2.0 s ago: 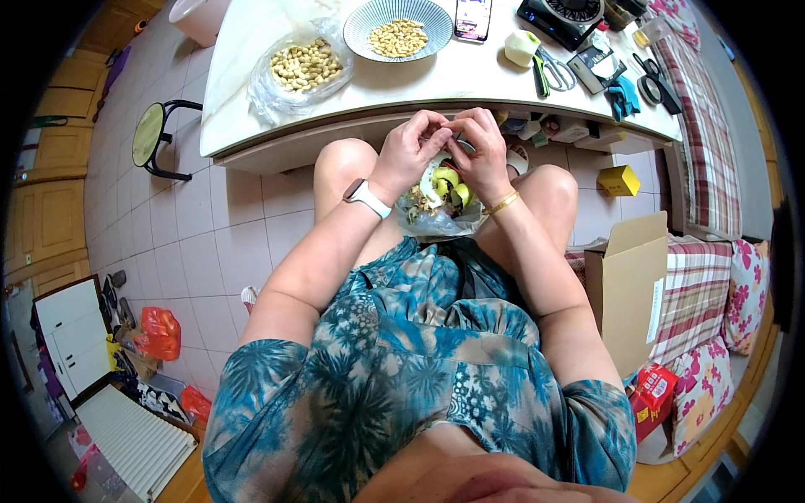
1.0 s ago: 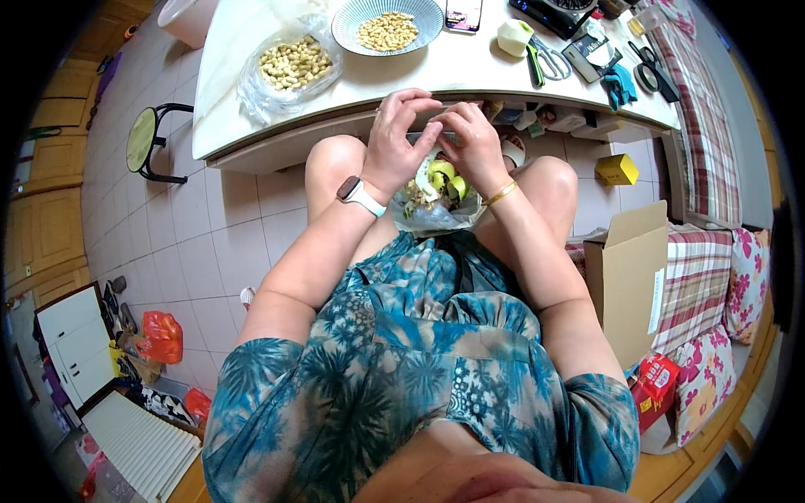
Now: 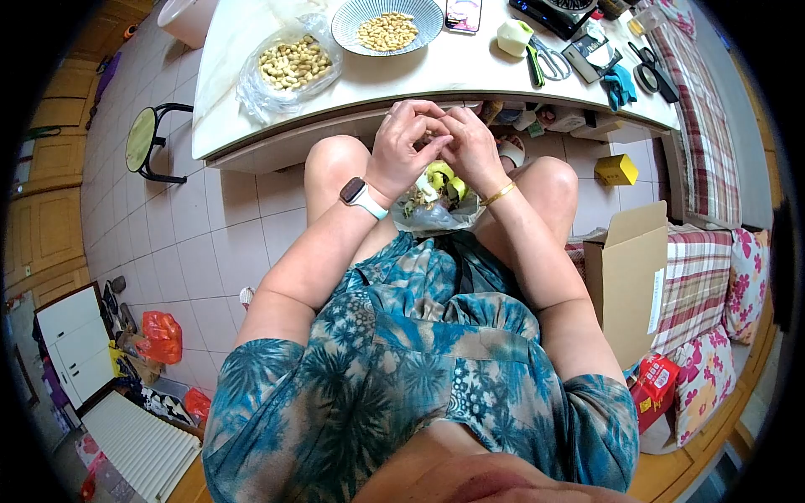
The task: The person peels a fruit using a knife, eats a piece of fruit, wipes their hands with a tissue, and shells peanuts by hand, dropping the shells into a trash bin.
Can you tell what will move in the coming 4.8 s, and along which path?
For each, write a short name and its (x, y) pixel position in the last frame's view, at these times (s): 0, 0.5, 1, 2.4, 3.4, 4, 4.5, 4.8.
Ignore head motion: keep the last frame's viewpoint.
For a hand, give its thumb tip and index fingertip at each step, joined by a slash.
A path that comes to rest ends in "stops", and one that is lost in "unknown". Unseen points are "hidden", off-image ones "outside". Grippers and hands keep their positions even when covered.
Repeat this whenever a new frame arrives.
left hand: (448, 140)/(445, 132) (448, 141)/(447, 131) (450, 139)/(446, 129) (431, 129)/(430, 123) (438, 121)/(443, 119) stops
right hand: (441, 141)/(439, 128) (437, 142)/(435, 130) (436, 142)/(434, 129) (455, 121)/(460, 113) (440, 133)/(443, 120) (441, 131)/(448, 121) stops

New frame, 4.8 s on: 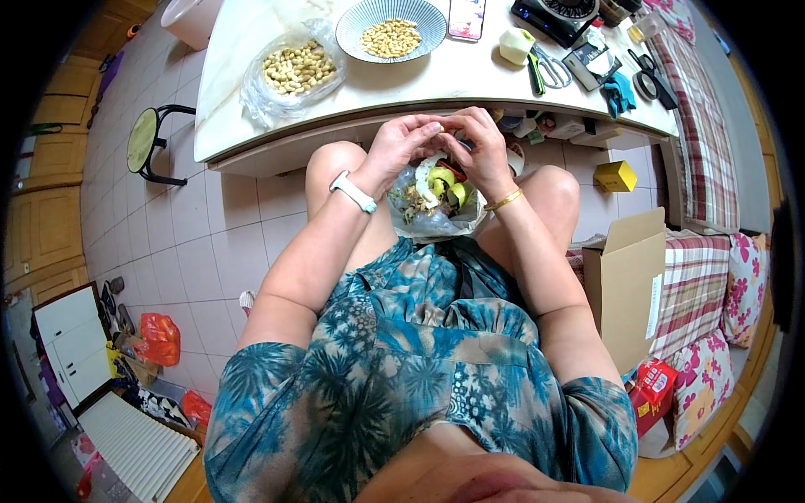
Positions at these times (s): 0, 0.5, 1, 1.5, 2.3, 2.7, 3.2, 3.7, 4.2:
peanut: (443, 127) (444, 128) (440, 126) (427, 134) (430, 133) (453, 115) (447, 137) hidden hidden
left hand: (437, 124)/(446, 123) (436, 123)/(451, 126) (434, 125)/(450, 127) (425, 124)/(442, 125) (426, 129)/(442, 124) (438, 138)/(447, 130) (431, 124)/(437, 140) (423, 122)/(439, 126) (419, 117)/(441, 129)
right hand: (447, 136)/(449, 125) (449, 133)/(450, 124) (446, 135)/(447, 127) (433, 148)/(433, 138) (440, 141)/(443, 135) (456, 118)/(459, 114) (454, 136)/(454, 131) (453, 167)/(451, 166) (434, 150)/(434, 141)

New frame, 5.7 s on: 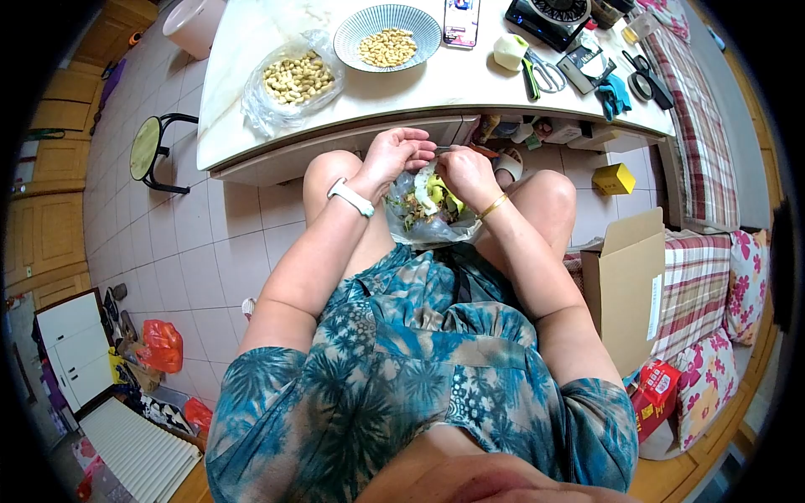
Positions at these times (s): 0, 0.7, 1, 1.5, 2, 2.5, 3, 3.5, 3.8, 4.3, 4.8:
left hand: (419, 143)/(425, 136) (420, 128)/(435, 142) (420, 129)/(434, 144) (423, 130)/(437, 141) (408, 115)/(435, 131) (416, 124)/(438, 144) (434, 136)/(445, 159) (442, 142)/(447, 163) (435, 139)/(446, 160) (436, 139)/(446, 159) (431, 137)/(441, 156)
right hand: (443, 168)/(447, 171) (427, 164)/(430, 158) (428, 163)/(429, 156) (407, 52)/(407, 46) (429, 142)/(430, 135) (423, 174)/(423, 164) (432, 170)/(432, 159) (435, 171)/(431, 165) (429, 173)/(425, 166) (430, 172)/(425, 166) (431, 164)/(430, 160)

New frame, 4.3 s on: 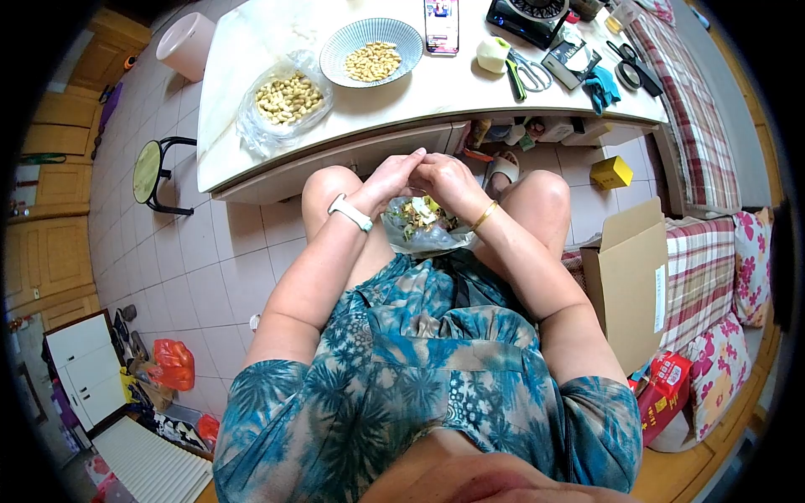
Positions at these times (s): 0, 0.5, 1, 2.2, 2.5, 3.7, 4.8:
clear plastic bag of peanuts: (284, 102) (284, 102) (284, 102) (284, 102) (284, 102) (271, 80) (271, 98)
left hand: (425, 149)/(437, 168) (420, 147)/(432, 165) (410, 157)/(417, 148) (424, 179)/(425, 177) (394, 155)/(392, 140) (272, 102)/(269, 97) (270, 117)/(255, 105)
right hand: (422, 182)/(417, 175) (422, 174)/(421, 170) (432, 184)/(434, 180) (386, 65)/(387, 61) (408, 121)/(402, 110) (407, 182)/(407, 179) (408, 185)/(407, 181)

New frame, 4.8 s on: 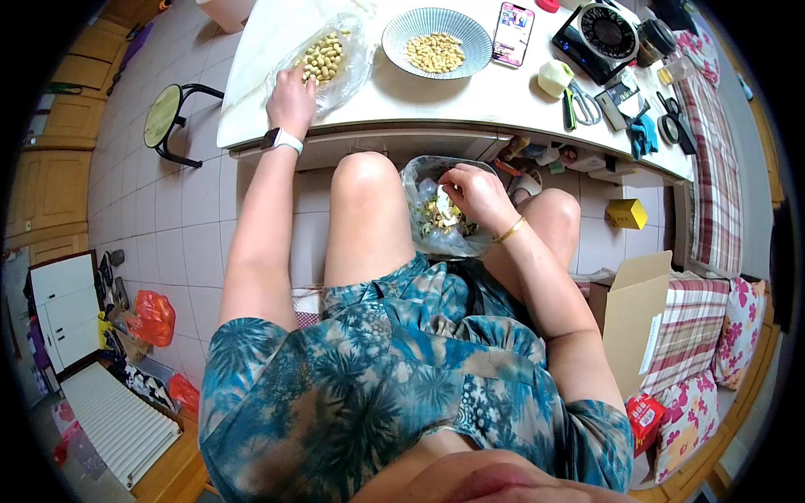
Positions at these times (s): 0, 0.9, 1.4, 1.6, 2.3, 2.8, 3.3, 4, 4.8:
peanut: hidden hidden (284, 64) (375, 75) (476, 146) stops
left hand: (316, 82)/(302, 66) (289, 71)/(289, 62) (294, 66)/(291, 61) (370, 85)/(378, 80) (477, 156)/(479, 144) (472, 159)/(474, 149) (469, 150)/(474, 147) (470, 151)/(479, 152) (469, 150)/(476, 145)
right hand: (449, 187)/(449, 182) (449, 191)/(446, 185) (449, 188)/(446, 183) (454, 173)/(452, 160) (484, 150)/(483, 142) (477, 159)/(478, 154) stops

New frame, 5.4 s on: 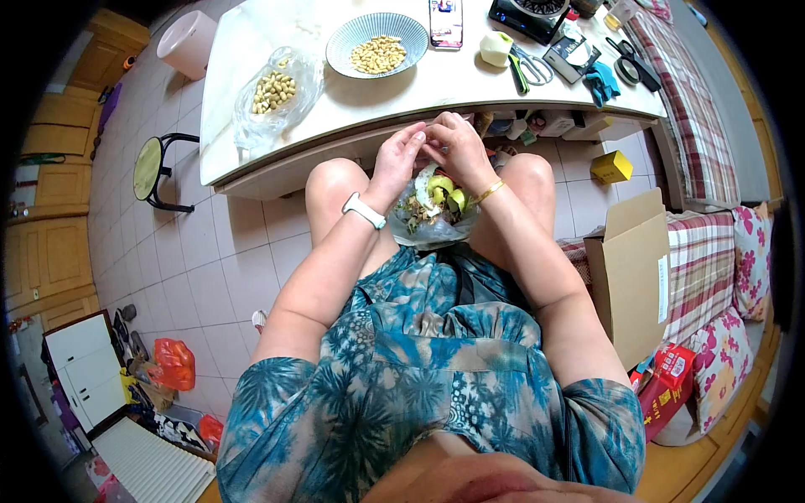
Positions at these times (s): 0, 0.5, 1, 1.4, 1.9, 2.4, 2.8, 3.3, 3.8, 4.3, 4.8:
peanut: (424, 131) (419, 136) (424, 133) (425, 131) (425, 133) (422, 134) (420, 133) (421, 133) (421, 133) (418, 135) (410, 142)

